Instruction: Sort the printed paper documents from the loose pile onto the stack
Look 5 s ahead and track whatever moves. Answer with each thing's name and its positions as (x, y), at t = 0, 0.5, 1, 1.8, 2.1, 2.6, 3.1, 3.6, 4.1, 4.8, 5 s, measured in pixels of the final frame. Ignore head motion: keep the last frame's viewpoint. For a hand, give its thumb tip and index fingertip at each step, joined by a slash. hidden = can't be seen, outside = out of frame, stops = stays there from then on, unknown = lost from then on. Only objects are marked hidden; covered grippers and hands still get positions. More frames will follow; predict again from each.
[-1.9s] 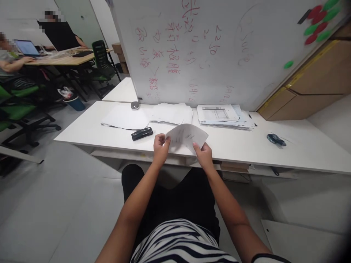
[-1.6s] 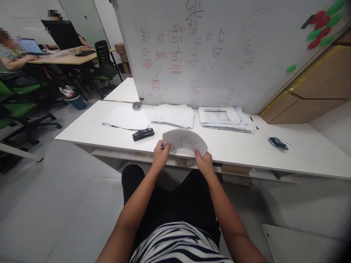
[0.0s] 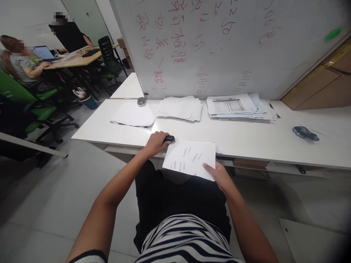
black stapler: (166, 139) (167, 140) (165, 140) (166, 140) (166, 137) (166, 134) (166, 134) (167, 134) (166, 133) (163, 132) (163, 132)
white document with black text: (190, 159) (192, 159) (192, 161) (191, 161) (195, 161) (210, 157) (232, 110) (229, 105) stops
white document with a red stamp: (179, 107) (179, 107) (179, 107) (179, 107) (179, 107) (179, 107) (179, 107) (179, 107) (179, 107) (188, 115) (202, 138)
left hand: (169, 142)/(170, 137) (178, 126)/(174, 131) (180, 130)/(173, 136) (169, 120)/(169, 127) (172, 141)/(167, 137) (171, 136)/(165, 134) (171, 135)/(165, 134) (171, 135)/(164, 134) (171, 135)/(164, 135) (168, 132)/(162, 132) (167, 132)/(163, 129)
right hand: (204, 163)/(202, 160) (206, 164)/(203, 160) (204, 164)/(203, 162) (204, 166)/(203, 162) (208, 166)/(208, 163) (224, 162)/(224, 158) (244, 114)/(247, 112) (184, 117)/(186, 110) (187, 117)/(184, 116) (211, 120)/(208, 116) (220, 152)/(217, 144)

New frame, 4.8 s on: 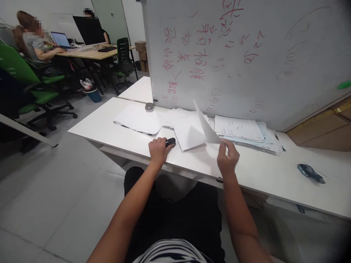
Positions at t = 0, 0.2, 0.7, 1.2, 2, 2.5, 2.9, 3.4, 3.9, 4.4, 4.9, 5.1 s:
white document with a red stamp: (198, 131) (209, 159) (215, 174) (219, 170) (205, 161) (207, 157) (202, 158) (203, 159) (199, 162) (199, 163) (201, 162) (203, 161)
left hand: (173, 144)/(166, 143) (173, 145)/(168, 140) (185, 159)/(184, 150) (210, 175)/(214, 173) (190, 158)/(191, 155) (183, 150)/(180, 140) (174, 146)/(170, 143) (175, 147)/(170, 144) (176, 148)/(172, 145) (177, 149)/(175, 145) (176, 145)/(172, 141) (176, 145)/(172, 141)
right hand: (223, 144)/(219, 138) (228, 180)/(226, 171) (212, 198)/(204, 190) (232, 205)/(264, 205) (214, 170)/(214, 165) (222, 168)/(223, 163) (218, 161)/(216, 157) (220, 161)/(218, 158) (216, 161)/(214, 157) (216, 163)/(214, 159) (217, 162)/(214, 158) (220, 161)/(217, 156)

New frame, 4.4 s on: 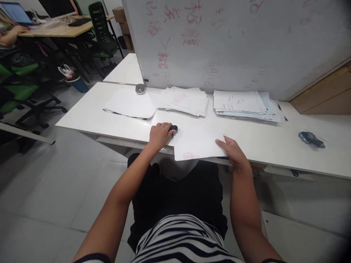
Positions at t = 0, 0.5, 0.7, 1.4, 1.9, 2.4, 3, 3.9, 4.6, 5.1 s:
white document with a red stamp: (199, 141) (200, 141) (202, 139) (206, 135) (253, 87) (240, 100) stops
right hand: (216, 139)/(214, 136) (218, 138)/(214, 135) (220, 137)/(217, 132) (226, 136)/(223, 133) (273, 91)/(271, 92) (192, 107)/(194, 100) (191, 112)/(190, 108) (191, 111)/(196, 102) (193, 108)/(195, 104) (193, 108)/(194, 104)

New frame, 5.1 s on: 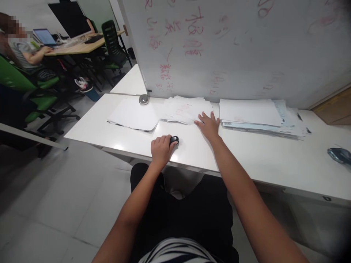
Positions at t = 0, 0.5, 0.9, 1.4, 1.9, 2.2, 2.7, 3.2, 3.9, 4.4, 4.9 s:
black stapler: (171, 140) (171, 140) (170, 140) (168, 142) (163, 145) (163, 145) (163, 145) (163, 145) (167, 143) (171, 149) (171, 149)
white document with red writing: (186, 110) (186, 110) (187, 111) (208, 136) (199, 155) (209, 178) (217, 177) (201, 155) (211, 177) (200, 178) (199, 179)
left hand: (176, 143)/(171, 137) (176, 142)/(171, 137) (175, 141)/(171, 137) (174, 142)/(169, 136) (185, 174)/(187, 160) (183, 175)/(192, 171) (173, 174)/(173, 161) (191, 168)/(187, 152) (177, 144)/(168, 135) (172, 142)/(171, 144) (171, 142)/(170, 145)
right hand: (196, 120)/(198, 116) (198, 118)/(197, 116) (202, 117)/(197, 115) (244, 138)/(236, 135) (222, 163)/(216, 159) (247, 200)/(234, 180) (235, 188)/(230, 177) (208, 161)/(208, 155) (222, 191)/(220, 186) (214, 191)/(212, 188) (212, 193)/(211, 190)

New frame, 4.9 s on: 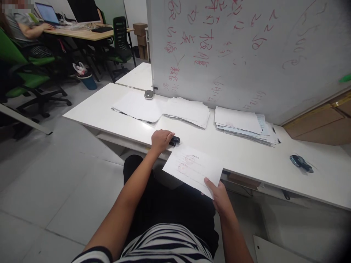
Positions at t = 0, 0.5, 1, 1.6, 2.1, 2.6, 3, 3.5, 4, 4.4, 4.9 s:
white document with red writing: (194, 167) (189, 167) (192, 168) (191, 167) (219, 162) (238, 131) (238, 119) stops
right hand: (204, 177)/(202, 178) (201, 176)/(198, 176) (204, 176)/(202, 178) (204, 177)/(201, 179) (230, 176)/(227, 173) (247, 144)/(251, 141) (242, 114)/(262, 108) (187, 121)/(189, 116) (190, 120)/(186, 120) (199, 115)/(195, 114) (187, 123)/(190, 113)

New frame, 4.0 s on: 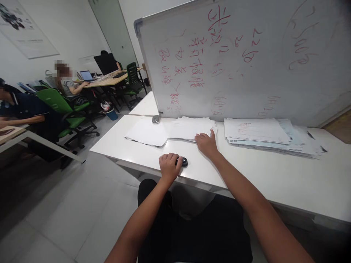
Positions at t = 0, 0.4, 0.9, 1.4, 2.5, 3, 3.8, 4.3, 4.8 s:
white document with faint print: (190, 129) (193, 128) (192, 133) (192, 134) (215, 179) (213, 187) (243, 176) (226, 179) (214, 193)
left hand: (180, 158)/(179, 159) (180, 158)/(179, 159) (181, 158)/(179, 159) (181, 158)/(179, 159) (180, 158)/(179, 158) (185, 179)/(178, 165) (209, 174)/(215, 168) (199, 177)/(201, 172) (180, 154)/(177, 162)
right hand: (197, 140)/(194, 139) (205, 134)/(201, 133) (195, 142)/(196, 132) (196, 143)/(195, 137) (236, 205)/(242, 197) (239, 206)/(237, 209) (262, 182)/(261, 174) (244, 193)/(242, 187) (234, 202)/(232, 203)

